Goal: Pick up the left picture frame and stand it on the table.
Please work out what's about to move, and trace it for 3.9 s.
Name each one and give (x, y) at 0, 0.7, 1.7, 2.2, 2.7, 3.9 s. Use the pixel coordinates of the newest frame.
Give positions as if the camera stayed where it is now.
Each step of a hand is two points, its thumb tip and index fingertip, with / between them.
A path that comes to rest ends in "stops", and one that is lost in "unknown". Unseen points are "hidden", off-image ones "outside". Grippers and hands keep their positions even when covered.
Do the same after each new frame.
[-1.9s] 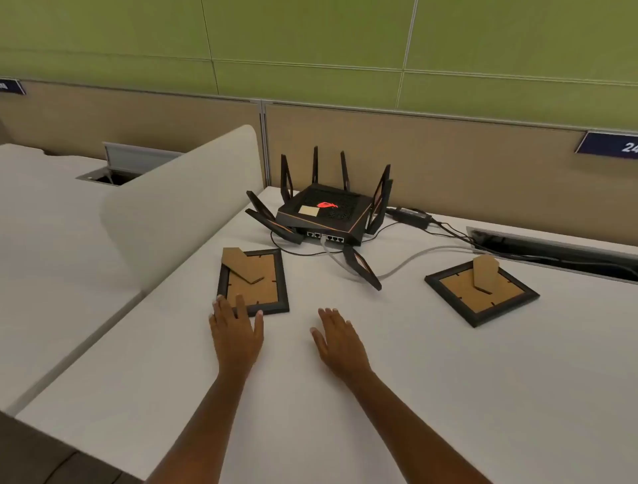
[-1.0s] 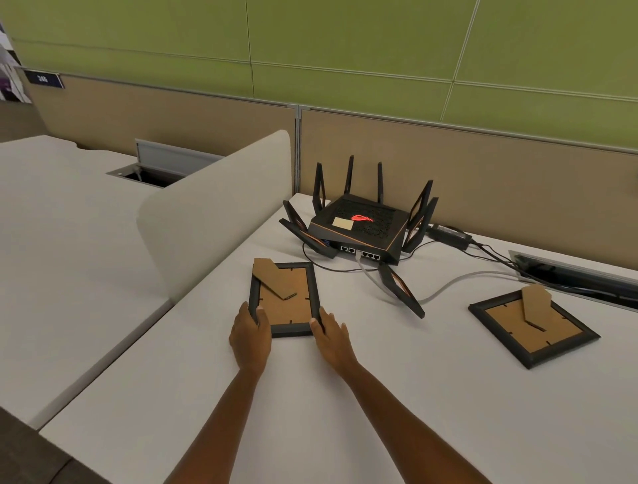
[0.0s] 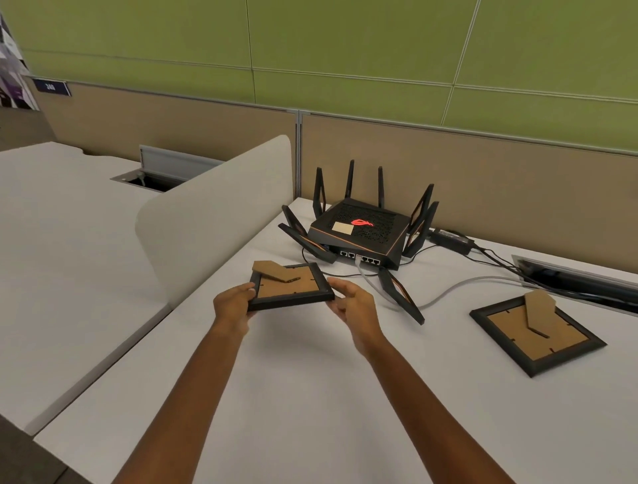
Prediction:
wooden picture frame with birthday print: (290, 285) (394, 279) (467, 340) (510, 374) (494, 352) (472, 345)
left hand: (256, 294)/(257, 287) (328, 240)/(346, 256) (405, 294)/(438, 311) (457, 321)/(464, 337) (451, 301)/(460, 315) (610, 372)/(599, 325)
right hand: (336, 302)/(325, 280) (422, 274)/(428, 263) (506, 330)/(503, 320) (548, 357)/(544, 347) (528, 340)/(527, 329) (591, 359)/(578, 346)

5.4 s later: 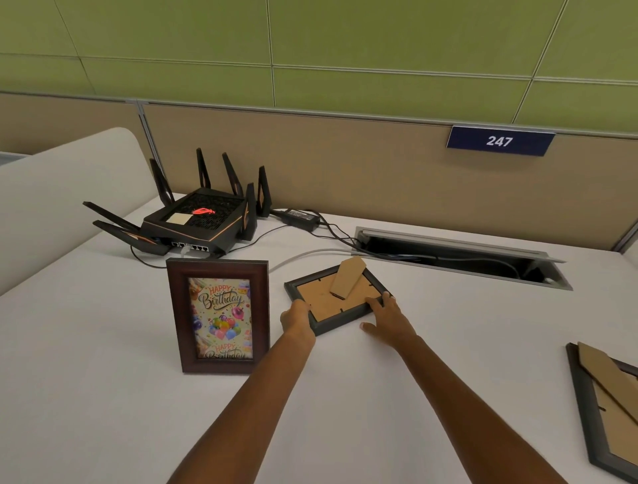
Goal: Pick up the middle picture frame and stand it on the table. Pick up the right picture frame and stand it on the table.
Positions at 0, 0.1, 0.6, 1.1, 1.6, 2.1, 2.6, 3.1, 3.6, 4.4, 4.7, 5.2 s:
wooden picture frame with flower print: (337, 296) (337, 295) (347, 285) (394, 296) (424, 319) (393, 348) (375, 338) (355, 325) stops
left hand: (310, 310)/(312, 309) (312, 311)/(307, 312) (344, 292)/(337, 290) (379, 273)/(382, 276) (361, 313)/(355, 299) (346, 325)/(347, 325) (329, 318)/(336, 318) (313, 311)/(317, 307) (316, 315)/(315, 308) (392, 357)/(378, 325) (447, 399)/(442, 360) (537, 440)/(514, 398)
right hand: (360, 322)/(367, 295) (362, 323)/(367, 296) (371, 312)/(376, 291) (415, 315)/(415, 311) (441, 326)/(444, 314) (416, 333)/(416, 324) (407, 332)/(400, 321) (380, 324)/(381, 310) (381, 324)/(382, 309) (413, 357)/(428, 333) (474, 403)/(473, 360) (601, 449)/(620, 428)

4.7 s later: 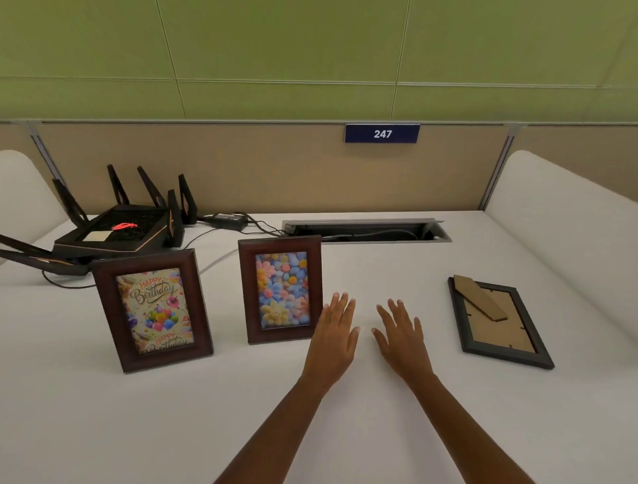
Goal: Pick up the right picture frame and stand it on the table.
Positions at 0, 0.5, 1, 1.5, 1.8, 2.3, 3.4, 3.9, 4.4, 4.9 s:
wooden picture frame with donut print: (495, 319) (495, 319) (494, 318) (494, 317) (496, 310) (503, 284) (440, 288) (413, 295) (405, 285) (404, 285)
left hand: (360, 330)/(354, 303) (427, 344)/(412, 322) (482, 346)/(458, 335) (465, 328)/(464, 344) (452, 309)/(452, 302) (472, 265)/(488, 271) (390, 273)/(406, 298) (365, 267)/(391, 278) (360, 261)/(387, 270) (360, 272)/(382, 282)
right hand: (376, 325)/(380, 301) (467, 338)/(478, 323) (526, 347)/(540, 339) (544, 332)/(541, 337) (546, 334)/(538, 327) (557, 285)/(542, 281) (479, 278)/(468, 277) (447, 280)/(441, 280) (435, 270)/(431, 271) (431, 272)/(430, 274)

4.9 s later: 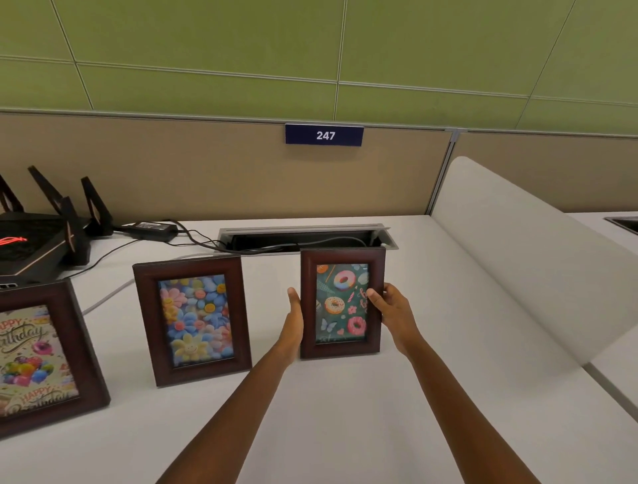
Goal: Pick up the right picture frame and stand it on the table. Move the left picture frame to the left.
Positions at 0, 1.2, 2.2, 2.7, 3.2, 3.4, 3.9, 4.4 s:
wooden picture frame with birthday print: (30, 359) (30, 359) (30, 359) (43, 353) outside outside outside outside
left hand: (294, 292)/(320, 300) (279, 401)/(271, 364) outside outside/(7, 383) outside outside outside outside
right hand: (369, 289)/(369, 291) (300, 393)/(296, 374) (88, 406)/(120, 367) (82, 381)/(99, 366) (3, 380)/(17, 354) outside outside outside

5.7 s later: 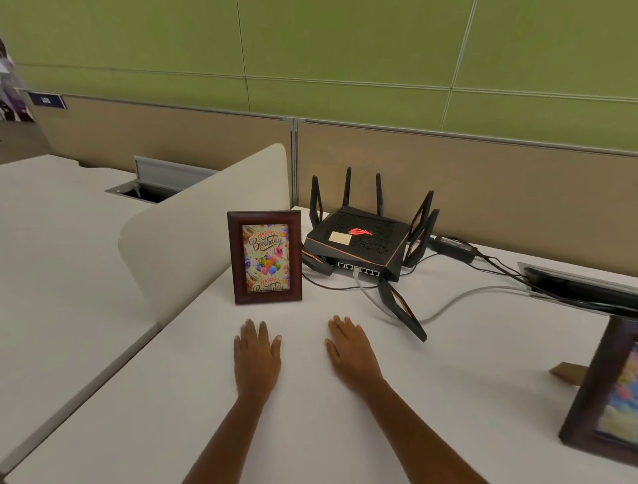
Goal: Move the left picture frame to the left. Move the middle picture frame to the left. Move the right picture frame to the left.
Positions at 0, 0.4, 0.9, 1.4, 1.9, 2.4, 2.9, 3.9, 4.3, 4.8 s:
wooden picture frame with flower print: (618, 394) (618, 394) (618, 394) (618, 394) (627, 389) (623, 369) (594, 306) (585, 301) stops
left hand: (275, 335)/(259, 318) (350, 367)/(332, 345) (511, 400)/(483, 363) (596, 413)/(558, 381) (578, 416)/(557, 409) (570, 388)/(550, 383) (546, 323)/(530, 322) (545, 347)/(506, 314) (561, 378)/(524, 347) (611, 415)/(565, 437)
right hand: (329, 338)/(331, 315) (389, 380)/(389, 351) (558, 412)/(541, 377) outside outside outside (606, 339)/(605, 317) (589, 342)/(607, 325) (597, 376)/(630, 357) outside

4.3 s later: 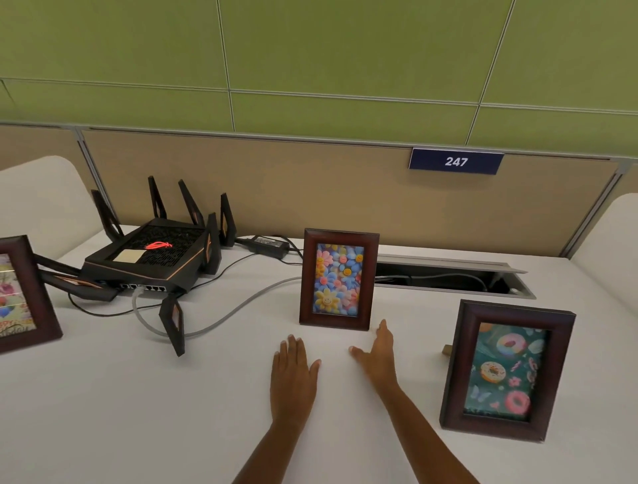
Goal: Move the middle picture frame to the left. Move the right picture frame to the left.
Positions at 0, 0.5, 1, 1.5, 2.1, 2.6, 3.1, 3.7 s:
wooden picture frame with donut print: (505, 370) (505, 370) (505, 370) (505, 370) (502, 369) (538, 354) (579, 319) (598, 313)
left hand: (316, 357)/(294, 334) (319, 386)/(312, 413) (385, 414)/(372, 384) (441, 404)/(424, 375) (455, 395)/(441, 374) (485, 371)/(476, 353) (531, 332)/(522, 322) (550, 326)/(543, 316)
right hand: (350, 346)/(380, 321) (366, 394)/(374, 367) (456, 440)/(440, 429) (566, 416)/(566, 402) (518, 393)/(516, 379) (552, 376)/(549, 357) (597, 341)/(590, 325) (617, 337)/(603, 323)

